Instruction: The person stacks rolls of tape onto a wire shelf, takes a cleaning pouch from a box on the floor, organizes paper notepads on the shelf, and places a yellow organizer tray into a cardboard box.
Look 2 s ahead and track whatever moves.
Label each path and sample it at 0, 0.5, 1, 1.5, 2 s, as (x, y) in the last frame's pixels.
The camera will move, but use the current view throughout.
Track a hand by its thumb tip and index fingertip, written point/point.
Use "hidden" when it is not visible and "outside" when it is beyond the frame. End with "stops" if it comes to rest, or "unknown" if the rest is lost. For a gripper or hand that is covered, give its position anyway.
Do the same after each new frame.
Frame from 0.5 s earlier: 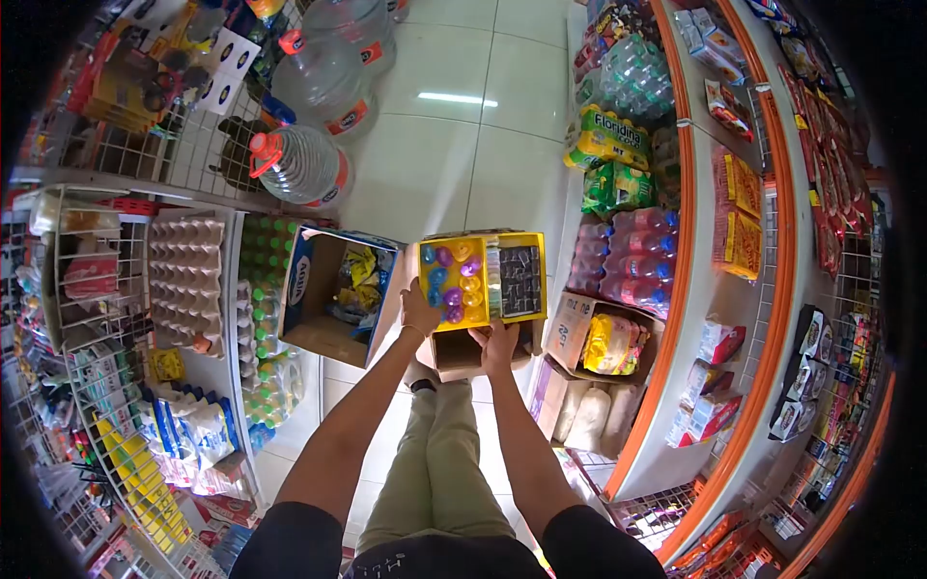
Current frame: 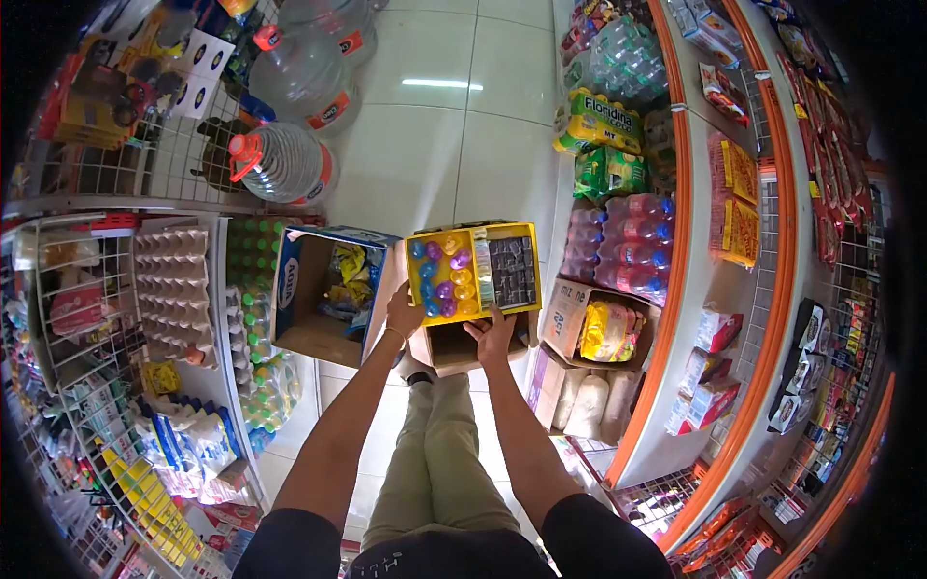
yellow organizer tray with colorful items: (472, 274) (471, 273) (456, 273) (456, 273) (477, 221)
open brown cardboard box: (468, 316) (467, 314) (448, 298) (450, 295) (465, 240)
left hand: (424, 305)/(411, 280) (418, 301)/(416, 284) (400, 297)/(396, 286) (402, 306)/(394, 284) (421, 254)/(419, 233)
right hand: (493, 306)/(498, 306) (488, 350)/(499, 352) (438, 345)/(442, 341) (464, 341)/(461, 337) (485, 292)/(484, 288)

